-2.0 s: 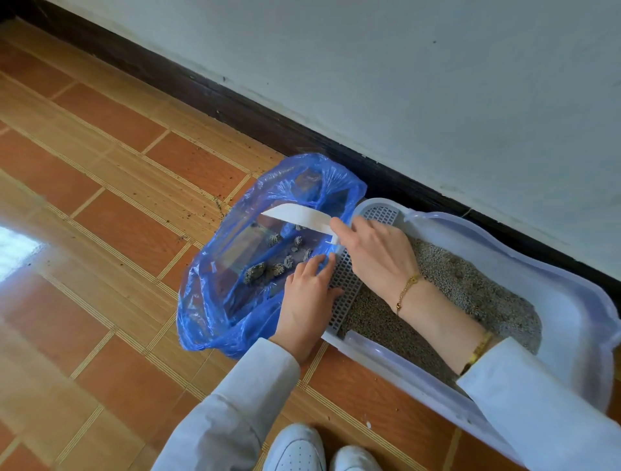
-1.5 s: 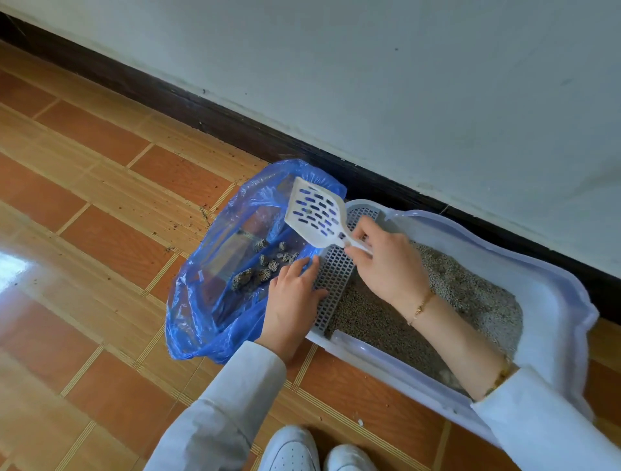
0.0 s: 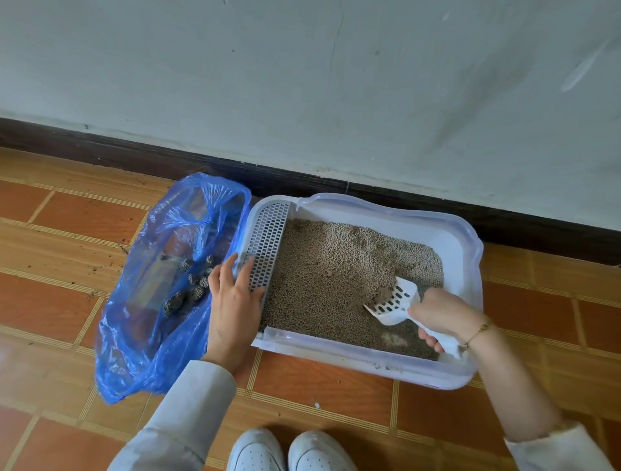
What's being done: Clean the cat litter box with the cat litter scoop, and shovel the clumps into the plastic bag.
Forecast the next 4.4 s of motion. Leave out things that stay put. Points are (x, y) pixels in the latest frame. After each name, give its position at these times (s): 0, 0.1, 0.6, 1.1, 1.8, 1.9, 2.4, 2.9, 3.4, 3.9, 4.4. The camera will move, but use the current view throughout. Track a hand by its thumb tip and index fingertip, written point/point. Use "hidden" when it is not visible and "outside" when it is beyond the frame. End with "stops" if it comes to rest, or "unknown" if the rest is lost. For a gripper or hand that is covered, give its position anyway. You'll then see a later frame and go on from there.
white slotted litter scoop: (401, 307) (396, 303) (385, 290) (388, 267) (370, 248) (364, 247) (298, 235) (209, 237) (219, 229) (356, 281) (404, 298)
left hand: (258, 291)/(251, 261) (257, 290)/(247, 258) (258, 289)/(246, 256) (258, 290)/(246, 257) (258, 290)/(245, 256) (259, 290)/(246, 256) (260, 286)/(242, 254) (250, 293)/(223, 262) (251, 295)/(225, 262) (262, 283)/(246, 249) (267, 282)/(256, 253)
right hand: (418, 312)/(415, 316) (408, 307)/(408, 318) (394, 297)/(401, 308) (399, 287)/(407, 297) (386, 270)/(393, 280) (384, 267)/(391, 278) (317, 250)/(323, 257) (237, 245)/(226, 227) (243, 242)/(243, 230) (374, 296)/(377, 302) (412, 308)/(412, 322)

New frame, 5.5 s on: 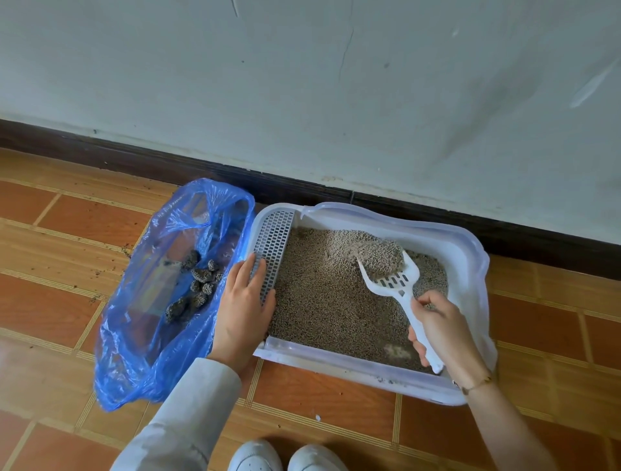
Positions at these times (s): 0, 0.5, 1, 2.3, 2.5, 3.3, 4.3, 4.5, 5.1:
white slotted litter scoop: (400, 288) (385, 275) (378, 264) (193, 239) (211, 234) (358, 322) (325, 327) stops
left hand: (270, 293)/(260, 262) (259, 292)/(260, 261) (257, 291)/(260, 262) (255, 293)/(263, 264) (254, 294)/(261, 261) (253, 301)/(263, 271) (190, 319)/(193, 290) (156, 338)/(153, 307) (106, 384)/(77, 375)
right hand: (412, 300)/(412, 310) (396, 295)/(405, 306) (391, 287)/(399, 296) (242, 245)/(221, 229) (250, 242)/(251, 236) (387, 340)/(383, 329) (224, 226)/(219, 216) (192, 222)/(185, 210) (208, 229)/(201, 218)

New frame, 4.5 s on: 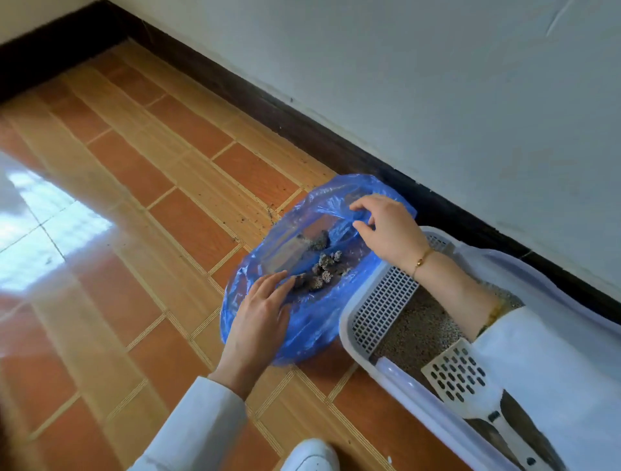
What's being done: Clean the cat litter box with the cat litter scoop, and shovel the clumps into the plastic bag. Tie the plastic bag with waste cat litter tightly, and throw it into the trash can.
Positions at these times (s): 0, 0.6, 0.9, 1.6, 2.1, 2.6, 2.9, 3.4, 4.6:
blue plastic bag: (309, 264) (306, 267) (306, 268) (287, 230) (267, 178) (250, 237) (273, 253) (265, 271) (259, 260)
left hand: (284, 307)/(292, 280) (230, 324)/(211, 304) (229, 330)/(218, 320) (226, 173)/(240, 82) outside outside (235, 72)/(240, 55) (260, 111)/(283, 117) (229, 92)/(262, 154)
right hand: (356, 220)/(352, 205) (357, 228)/(356, 216) (358, 222)/(358, 221) (320, 88)/(319, 87) outside (297, 2)/outside (299, 76)/(258, 8) (281, 120)/(256, 84) (245, 91)/(270, 149)

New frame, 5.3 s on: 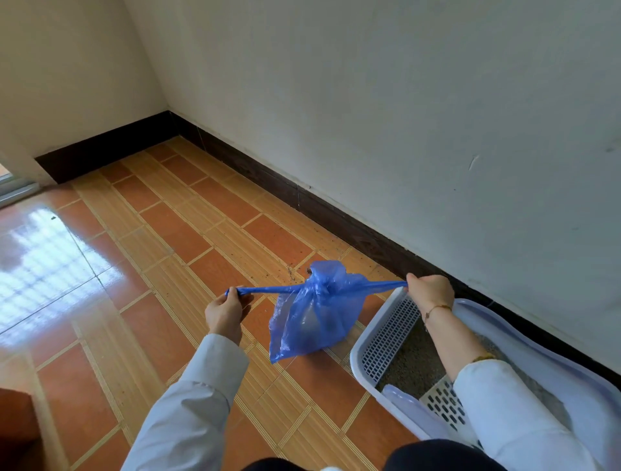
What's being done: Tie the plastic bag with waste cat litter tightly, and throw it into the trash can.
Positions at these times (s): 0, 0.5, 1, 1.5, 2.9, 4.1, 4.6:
blue plastic bag: (315, 311) (313, 314) (319, 288) (330, 297) (328, 301) (302, 201) hidden
left hand: (233, 290)/(243, 292) (227, 294)/(236, 295) (289, 220)/(297, 220) (321, 222)/(320, 228) (322, 237)/(320, 234) (285, 170)/(283, 169) unknown
right hand: (409, 276)/(405, 290) (414, 278)/(406, 296) (348, 212)/(345, 223) (320, 241)/(319, 218) (344, 238)/(333, 228) (331, 171)/(324, 161) unknown

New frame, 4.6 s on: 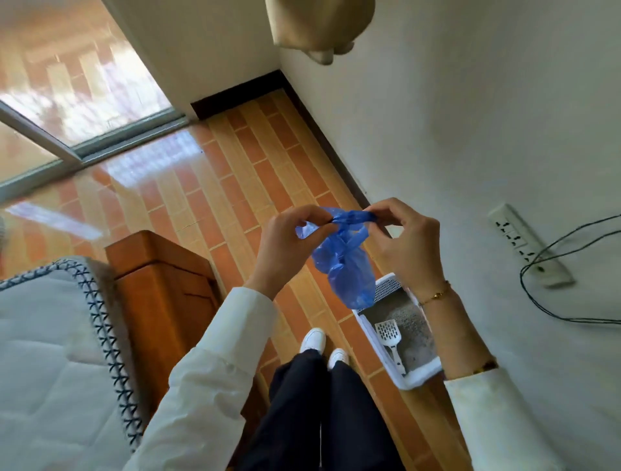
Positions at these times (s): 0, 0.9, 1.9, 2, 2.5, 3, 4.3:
blue plastic bag: (343, 256) (269, 230) (83, 119) (67, 116) outside outside outside
left hand: (334, 224)/(332, 221) (149, 153)/(152, 148) outside outside outside outside outside
right hand: (366, 222)/(369, 212) (199, 136)/(194, 119) outside outside outside outside outside

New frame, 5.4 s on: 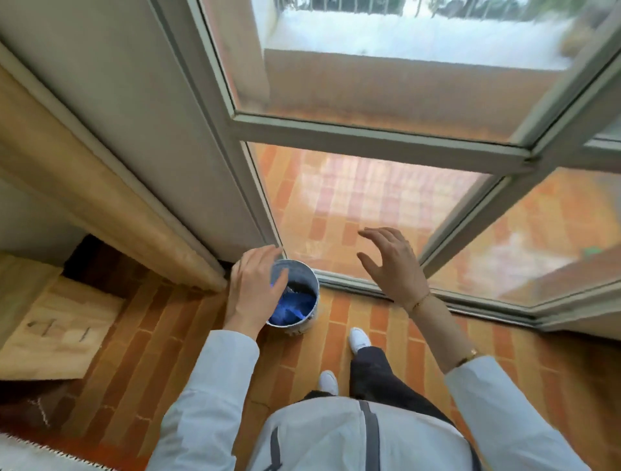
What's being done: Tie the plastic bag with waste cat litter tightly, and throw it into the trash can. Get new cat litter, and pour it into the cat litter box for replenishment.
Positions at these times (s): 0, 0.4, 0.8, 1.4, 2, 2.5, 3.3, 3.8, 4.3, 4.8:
left hand: (282, 270)/(279, 250) (402, 295)/(408, 273) (618, 418)/outside outside unknown
right hand: (361, 255)/(362, 235) (518, 334)/(533, 312) outside outside unknown

